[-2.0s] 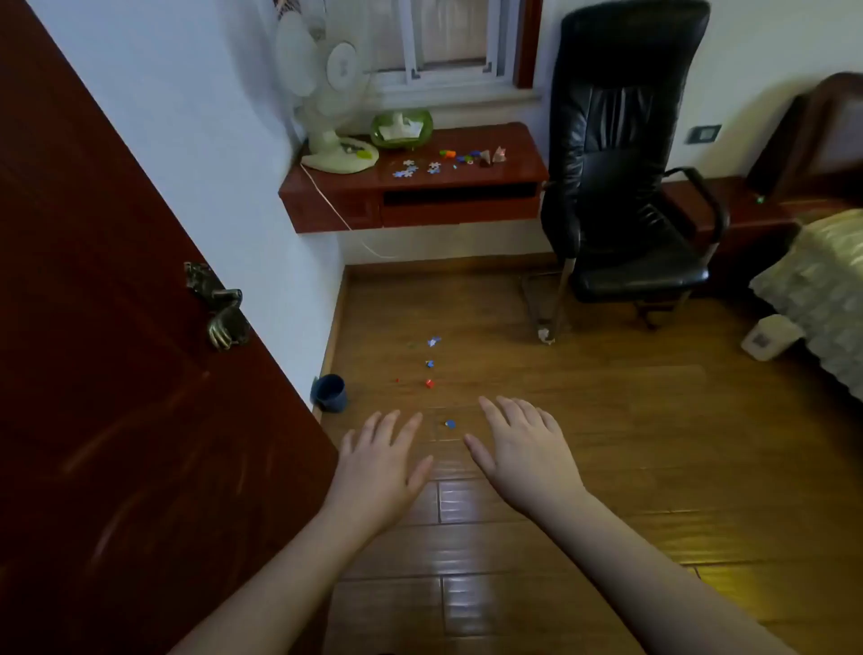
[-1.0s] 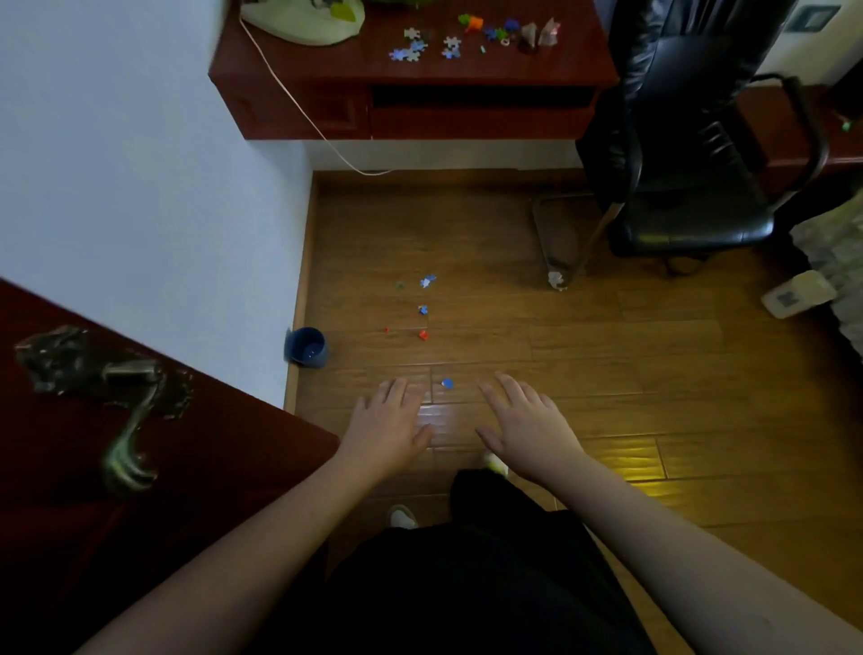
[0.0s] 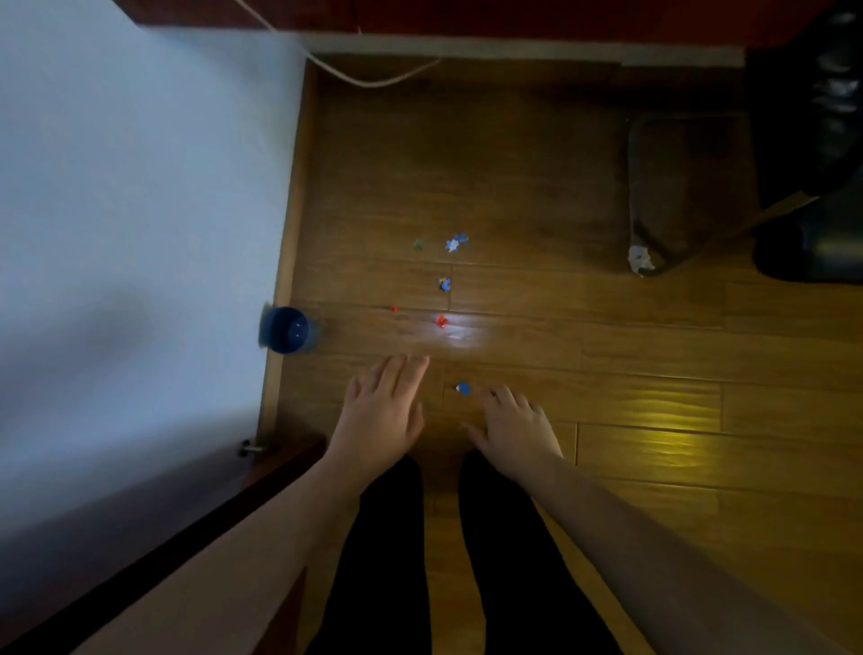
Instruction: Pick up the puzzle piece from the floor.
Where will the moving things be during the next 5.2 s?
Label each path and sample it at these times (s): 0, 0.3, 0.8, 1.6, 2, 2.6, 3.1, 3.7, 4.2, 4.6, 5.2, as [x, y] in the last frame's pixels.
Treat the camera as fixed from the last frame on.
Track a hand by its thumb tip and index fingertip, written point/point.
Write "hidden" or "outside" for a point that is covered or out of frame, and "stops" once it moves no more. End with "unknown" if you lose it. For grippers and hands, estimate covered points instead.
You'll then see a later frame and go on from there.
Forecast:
blue puzzle piece: [462, 388] [462, 388] [462, 388] [453, 350] [450, 290] [447, 284] [447, 282] [450, 278] [450, 279] [435, 258] [448, 248]
blue and yellow puzzle piece: [444, 284] [444, 284] [444, 284] [444, 284] [444, 284] [437, 283] [445, 274] [452, 270] [454, 270] [440, 249] [448, 240]
red toy block: [441, 321] [441, 321] [441, 321] [441, 321] [441, 321] [441, 321] [443, 322] [436, 312] [430, 303] [397, 258] hidden
left hand: [420, 406]/[422, 355] [422, 371]/[421, 335] [415, 366]/[423, 342] [413, 339]/[425, 319] [401, 317]/[410, 298] [413, 313]/[417, 304] [438, 325]/[452, 308] unknown
right hand: [464, 419]/[476, 379] [464, 388]/[463, 368] [468, 397]/[459, 376] [446, 353]/[447, 345] [439, 289]/[444, 286] [440, 291]/[446, 279] [443, 277]/[447, 273] [447, 270]/[451, 269] [449, 270]/[449, 274] [434, 248]/[436, 253] [445, 243]/[452, 239]

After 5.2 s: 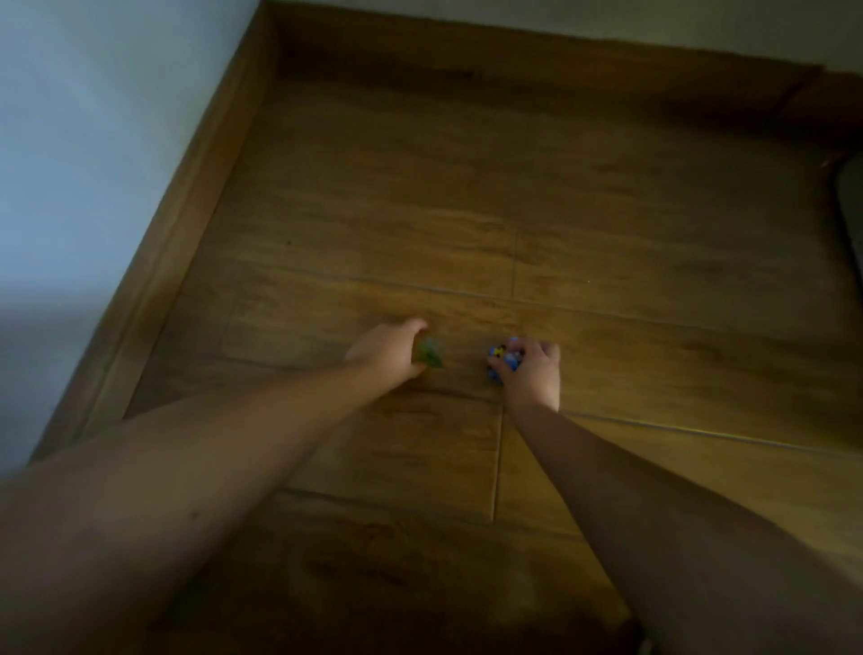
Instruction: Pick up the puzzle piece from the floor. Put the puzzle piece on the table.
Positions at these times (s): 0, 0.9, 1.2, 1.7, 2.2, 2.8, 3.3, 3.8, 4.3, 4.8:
blue puzzle piece: [496, 370] [513, 373] [503, 378] [506, 393] [504, 395] [502, 375] [505, 356] hidden hidden hidden
blue and yellow puzzle piece: [499, 354] [516, 355] [508, 359] [510, 374] [511, 375] hidden hidden hidden hidden hidden
green puzzle piece: [427, 351] [431, 353] [433, 362] [438, 371] [464, 378] [506, 362] [526, 332] hidden hidden hidden
red toy block: hidden hidden hidden hidden [445, 354] [473, 340] [480, 330] hidden hidden hidden
left hand: [424, 364]/[423, 322] [427, 354]/[423, 327] [422, 362]/[421, 341] [431, 365]/[429, 354] [465, 376]/[466, 361] [496, 360]/[491, 352] [486, 262]/[508, 309] unknown
right hand: [491, 359]/[506, 352] [505, 365]/[526, 349] [495, 371]/[520, 351] [494, 380]/[520, 362] [491, 380]/[518, 366] [525, 342]/[490, 354] [508, 336]/[506, 327] unknown

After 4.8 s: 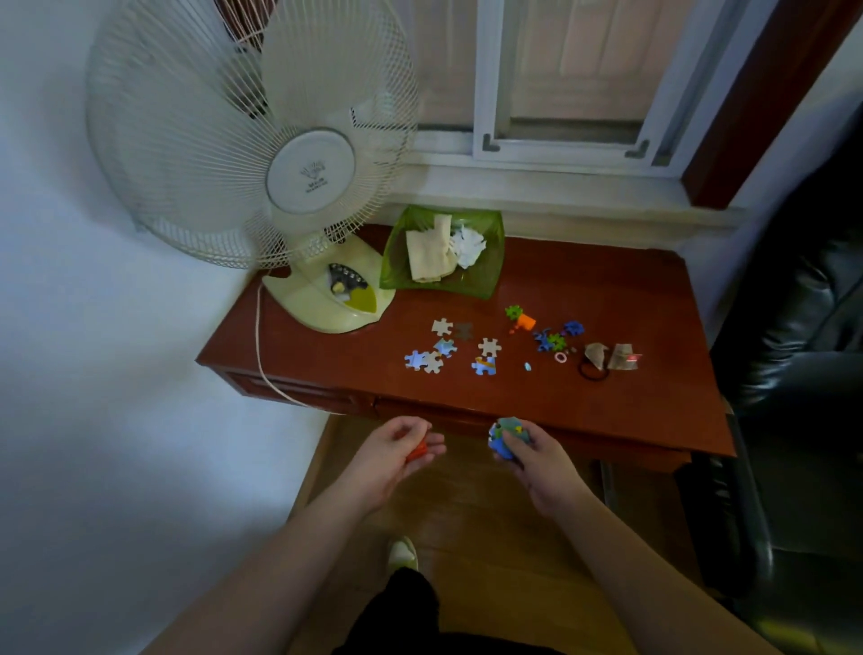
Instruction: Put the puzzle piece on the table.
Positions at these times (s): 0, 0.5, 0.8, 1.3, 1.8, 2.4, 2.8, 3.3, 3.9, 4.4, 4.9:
blue puzzle piece: [502, 447] [477, 395] [478, 378] [481, 384] [481, 382] [480, 358] [484, 358] [481, 354] [466, 347] [471, 349] [446, 343]
green puzzle piece: [511, 431] [485, 385] [482, 370] [476, 375] [479, 372] [480, 348] [484, 349] [483, 345] [464, 337] [474, 337] [447, 332]
red toy block: [417, 450] hidden hidden hidden hidden hidden [422, 344] hidden hidden hidden hidden
left hand: [423, 426]/[431, 426] [400, 379]/[410, 372] [423, 364]/[414, 360] [424, 366]/[411, 354] [437, 351]/[426, 350] [432, 368]/[421, 350] [438, 349]/[432, 343] [445, 357]/[438, 343] [436, 340]/[428, 327] [447, 335]/[437, 325] [415, 329]/[415, 338]
right hand: [503, 433]/[500, 423] [480, 383]/[487, 378] [480, 376]/[478, 363] [478, 381]/[477, 355] [474, 379]/[474, 362] [476, 352]/[480, 329] [481, 356]/[490, 339] [476, 350]/[481, 341] [460, 342]/[463, 332] [466, 341]/[468, 333] [444, 340]/[443, 320]

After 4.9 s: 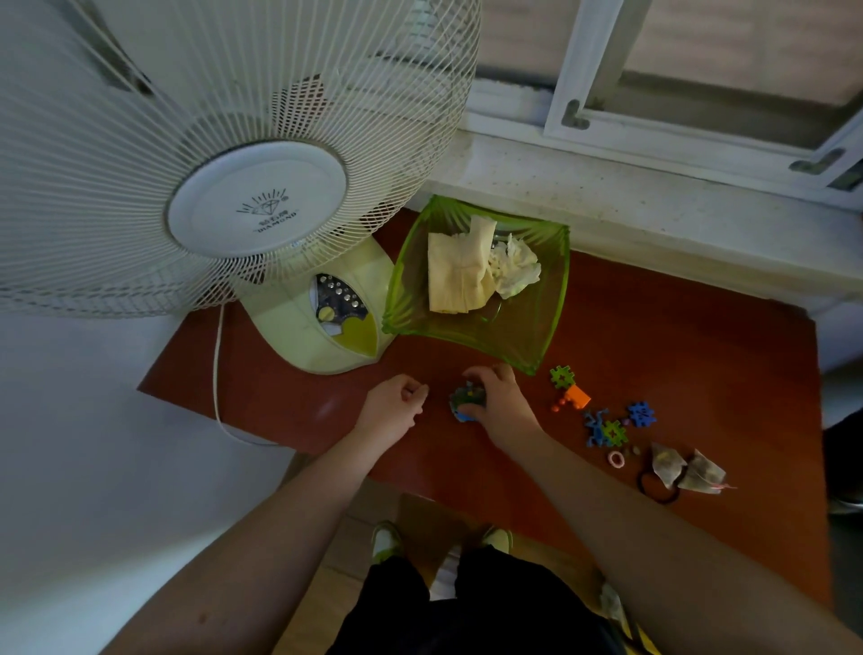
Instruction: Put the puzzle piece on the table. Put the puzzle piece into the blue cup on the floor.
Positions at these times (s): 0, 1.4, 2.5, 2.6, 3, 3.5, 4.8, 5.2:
blue puzzle piece: [464, 412] [470, 428] [383, 453] [354, 473] [243, 572] [200, 647] [225, 616] [225, 616]
green puzzle piece: [468, 396] [478, 406] [372, 435] [335, 459] [193, 579] outside hidden hidden
red toy block: hidden hidden [299, 511] [261, 544] outside outside outside outside
left hand: [425, 385]/[424, 395] [456, 399]/[462, 412] [283, 483]/[305, 496] [243, 519]/[267, 528] outside outside outside outside
right hand: [462, 408]/[464, 375] [469, 409]/[461, 394] [361, 448]/[356, 436] [323, 473]/[322, 459] [184, 599]/[185, 581] outside [216, 624]/[225, 603] [201, 631]/[208, 624]

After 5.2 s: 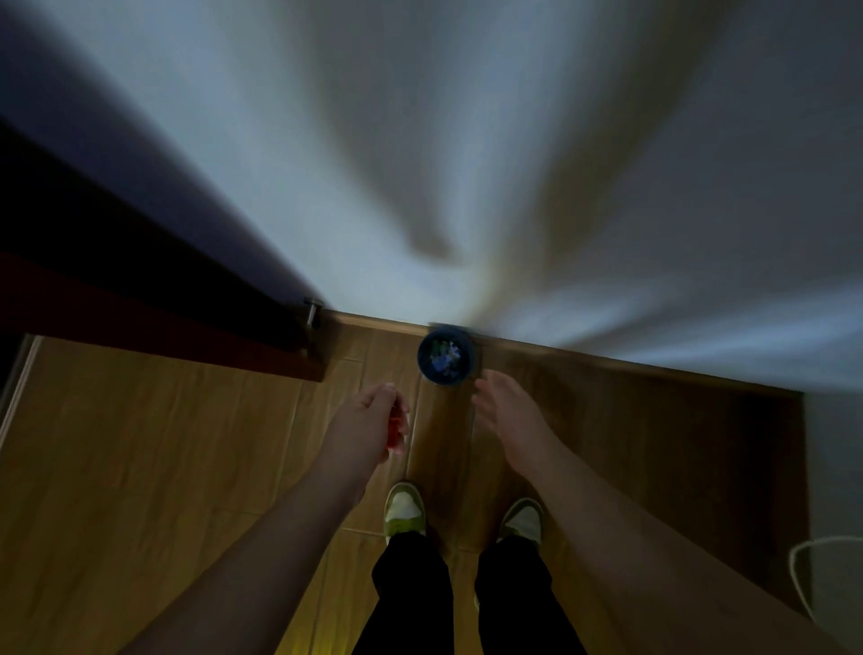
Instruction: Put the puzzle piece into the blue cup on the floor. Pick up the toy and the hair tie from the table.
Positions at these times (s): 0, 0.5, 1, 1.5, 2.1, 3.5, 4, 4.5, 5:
left hand: [389, 387]/[407, 410] [500, 452]/[483, 505] unknown
right hand: [487, 378]/[482, 374] [588, 430]/[567, 403] outside unknown

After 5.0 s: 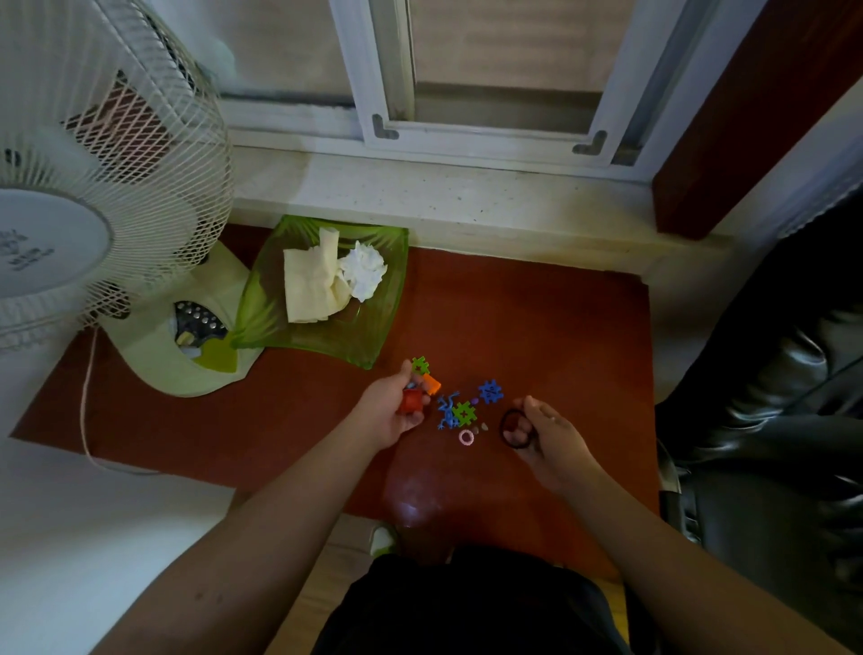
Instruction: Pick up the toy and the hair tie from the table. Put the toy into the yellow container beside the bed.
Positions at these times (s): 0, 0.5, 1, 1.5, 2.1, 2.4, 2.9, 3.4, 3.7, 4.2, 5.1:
red toy block: [411, 401] [400, 410] [405, 399] [416, 395] [431, 391] [438, 388] [490, 418] [586, 523] outside outside outside
orange toy block: [430, 385] [430, 385] [430, 385] [430, 383] [435, 371] [458, 357] [506, 393] [617, 513] outside outside outside
black hair tie: [516, 428] [499, 417] [495, 421] [497, 428] [507, 430] [532, 411] [582, 431] [710, 606] outside outside outside
pyramid tea bag: hidden [515, 429] [512, 433] [515, 440] [523, 444] [549, 429] [600, 455] outside outside outside outside
left hand: [410, 363]/[421, 380] [423, 362]/[431, 382] [413, 360]/[427, 380] [437, 379]/[426, 369] [443, 375]/[433, 361] [456, 351]/[463, 370] [506, 385]/[522, 406] [649, 504]/[624, 533] outside outside outside
right hand: [526, 399]/[510, 405] [506, 399]/[496, 391] [501, 400]/[490, 395] [502, 405]/[487, 402] [514, 408]/[498, 404] [544, 393]/[531, 383] [601, 418]/[591, 405] [746, 617]/[743, 590] outside outside outside

